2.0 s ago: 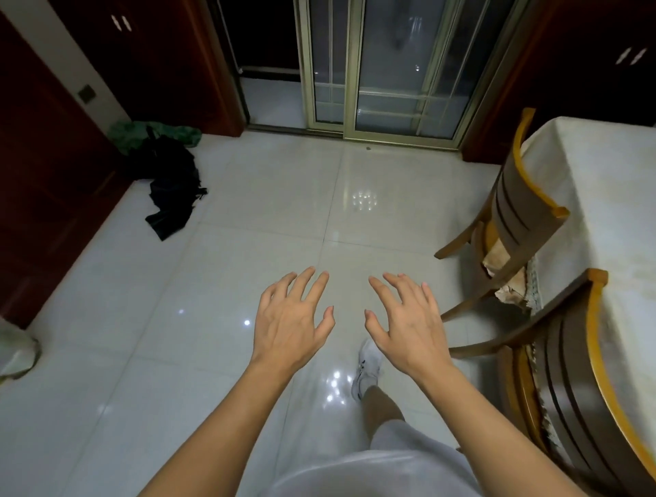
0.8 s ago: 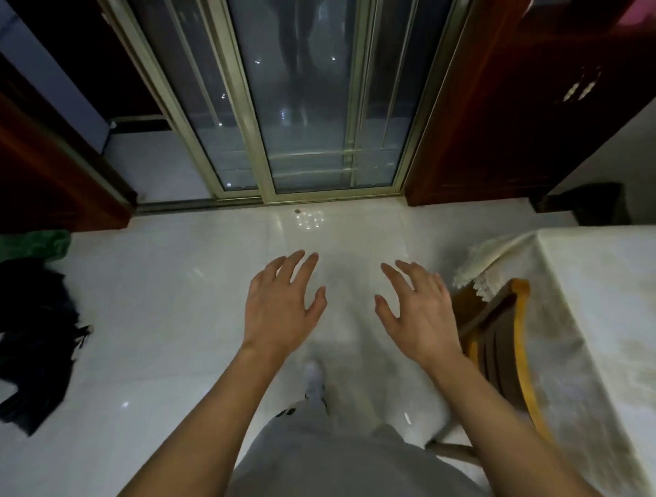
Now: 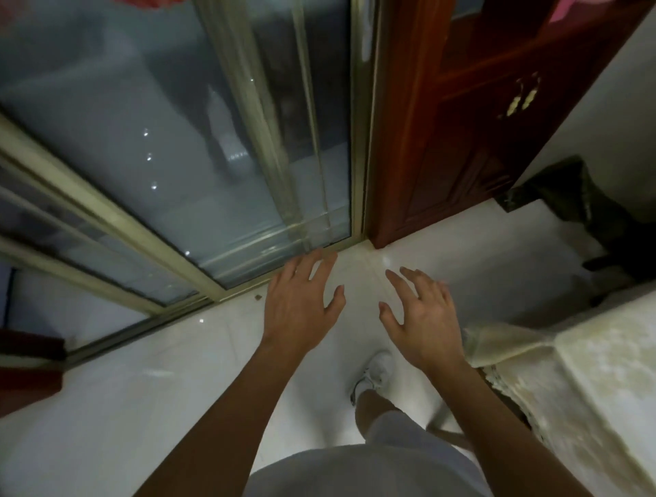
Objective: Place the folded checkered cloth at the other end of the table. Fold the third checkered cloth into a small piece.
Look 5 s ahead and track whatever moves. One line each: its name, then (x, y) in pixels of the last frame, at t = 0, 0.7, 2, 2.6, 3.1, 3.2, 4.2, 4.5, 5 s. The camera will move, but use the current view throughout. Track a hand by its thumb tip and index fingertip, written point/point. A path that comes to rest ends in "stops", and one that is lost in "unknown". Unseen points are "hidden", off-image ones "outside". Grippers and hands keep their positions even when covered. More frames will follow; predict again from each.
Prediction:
left hand: (340, 287)/(329, 258) (506, 155)/(507, 141) outside outside outside outside outside outside outside
right hand: (383, 305)/(392, 279) (544, 186)/(559, 180) outside outside outside outside outside outside outside

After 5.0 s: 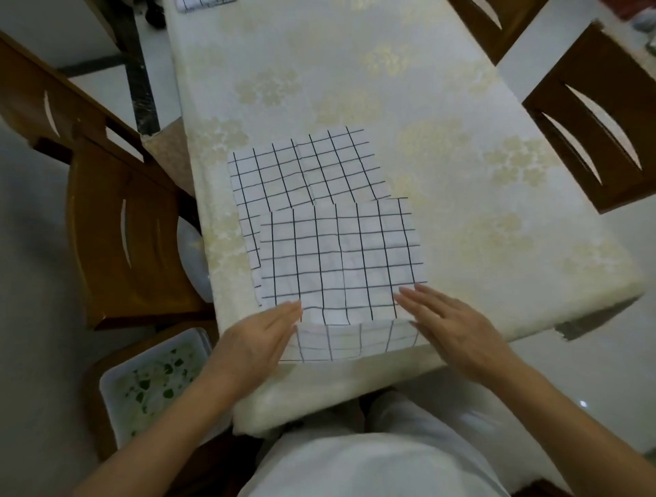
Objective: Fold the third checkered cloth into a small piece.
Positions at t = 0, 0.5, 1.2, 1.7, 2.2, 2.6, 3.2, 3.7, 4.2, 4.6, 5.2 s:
white checkered cloth: (343, 282) (348, 265) (344, 251) (342, 250) (343, 249) (346, 250) (345, 258) (349, 257) (348, 250) (346, 254) (345, 255)
left hand: (292, 329)/(300, 308) (297, 209)/(295, 208) (338, 288)/(334, 247) (302, 296)/(315, 252) (322, 294)/(318, 252) (309, 306)/(305, 261) (330, 256)/(317, 222) (338, 235)/(324, 206) (346, 254)/(333, 226) (321, 273)/(304, 246) (323, 240)/(310, 212)
right hand: (415, 321)/(400, 296) (390, 198)/(380, 189) (358, 276)/(366, 238) (376, 291)/(372, 248) (381, 283)/(375, 245) (405, 276)/(386, 249) (364, 246)/(368, 212) (366, 227)/(372, 197) (346, 251)/(350, 219) (394, 252)/(406, 220) (380, 223)/(393, 193)

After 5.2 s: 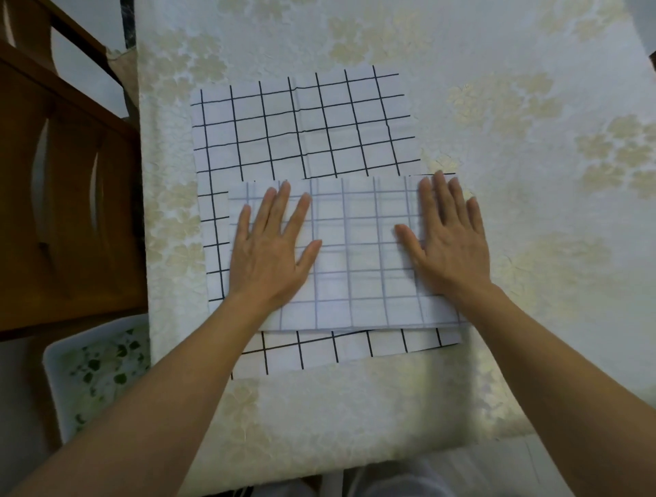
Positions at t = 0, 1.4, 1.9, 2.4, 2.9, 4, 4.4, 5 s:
white checkered cloth: (346, 253) (361, 260) (353, 255) (346, 257) (358, 266) (423, 258) (428, 257) (401, 263)
left hand: (313, 242)/(300, 196) (270, 310)/(235, 304) (250, 301)/(227, 304) (245, 281)/(219, 289) (262, 303)/(258, 294) (511, 299)/(478, 271) (424, 262)/(373, 237) (420, 282)/(357, 265)
right hand: (401, 228)/(429, 182) (317, 229)/(290, 221) (245, 255)/(212, 253) (239, 260)/(222, 259) (258, 248)/(248, 254) (484, 240)/(456, 236) (430, 241)/(392, 217) (373, 231)/(347, 181)

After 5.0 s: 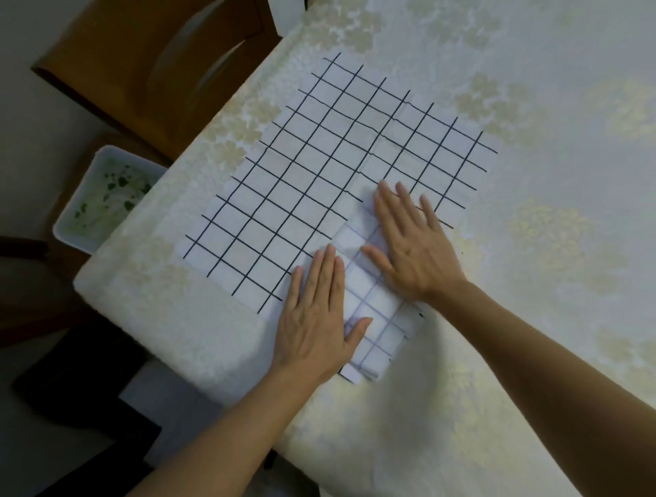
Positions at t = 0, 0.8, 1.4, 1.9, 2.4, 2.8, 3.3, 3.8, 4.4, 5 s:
white checkered cloth: (364, 287) (367, 282) (368, 284) (376, 282) (380, 280) (404, 258) (392, 276) (383, 288) stops
left hand: (365, 313)/(332, 259) (376, 365)/(367, 301) (367, 267)/(379, 218) (394, 222)/(409, 203) (411, 229)/(418, 213) (430, 202)/(433, 204) (345, 270)/(391, 261) (355, 301)/(369, 287) (371, 290)/(382, 244) (379, 302)/(392, 258)
right hand: (365, 245)/(380, 195) (387, 281)/(419, 237) (401, 266)/(446, 233) (429, 257)/(445, 238) (425, 236)/(437, 228) (451, 209)/(450, 205) (414, 301)/(415, 275) (397, 325)/(408, 302) (386, 300)/(429, 269) (384, 303)/(420, 273)

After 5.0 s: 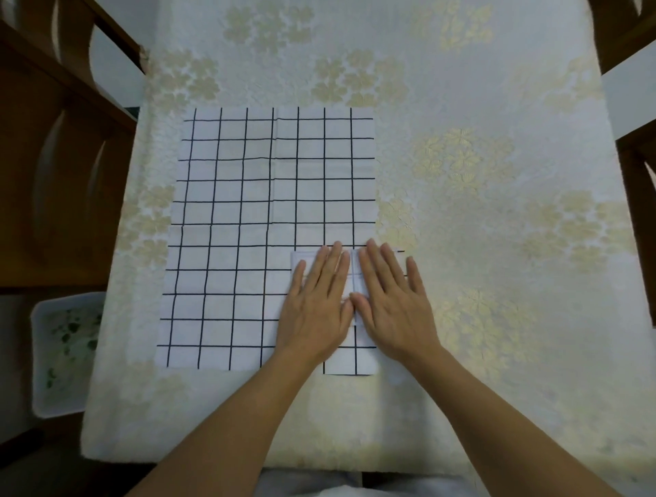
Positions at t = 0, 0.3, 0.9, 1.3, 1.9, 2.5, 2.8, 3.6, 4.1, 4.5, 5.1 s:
white checkered cloth: (350, 287) (350, 287) (349, 287) (347, 288) (375, 268) (393, 305) (415, 342) outside outside outside outside
left hand: (351, 296)/(340, 255) (312, 291)/(289, 255) (298, 283)/(290, 293) (297, 280)/(293, 290) (306, 268)/(305, 265) (319, 290)/(325, 293) (339, 314)/(346, 321) (590, 482)/(581, 492) outside outside outside
right hand: (356, 295)/(369, 253) (389, 295)/(411, 251) (400, 275)/(413, 281) (396, 275)/(402, 287) (441, 250)/(451, 247) (460, 295)/(461, 293) (494, 345)/(490, 354) outside outside outside outside

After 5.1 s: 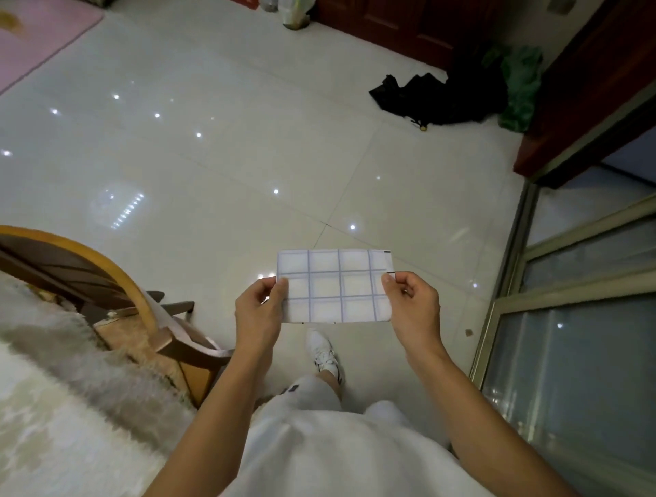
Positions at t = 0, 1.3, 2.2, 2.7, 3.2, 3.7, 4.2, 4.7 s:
white checkered cloth: (335, 286) (163, 47) outside outside outside outside outside outside
left hand: (281, 279)/(291, 286) (125, 66)/(140, 69) outside outside outside outside outside outside
right hand: (387, 277)/(383, 283) (187, 22)/(190, 30) outside outside outside outside outside outside

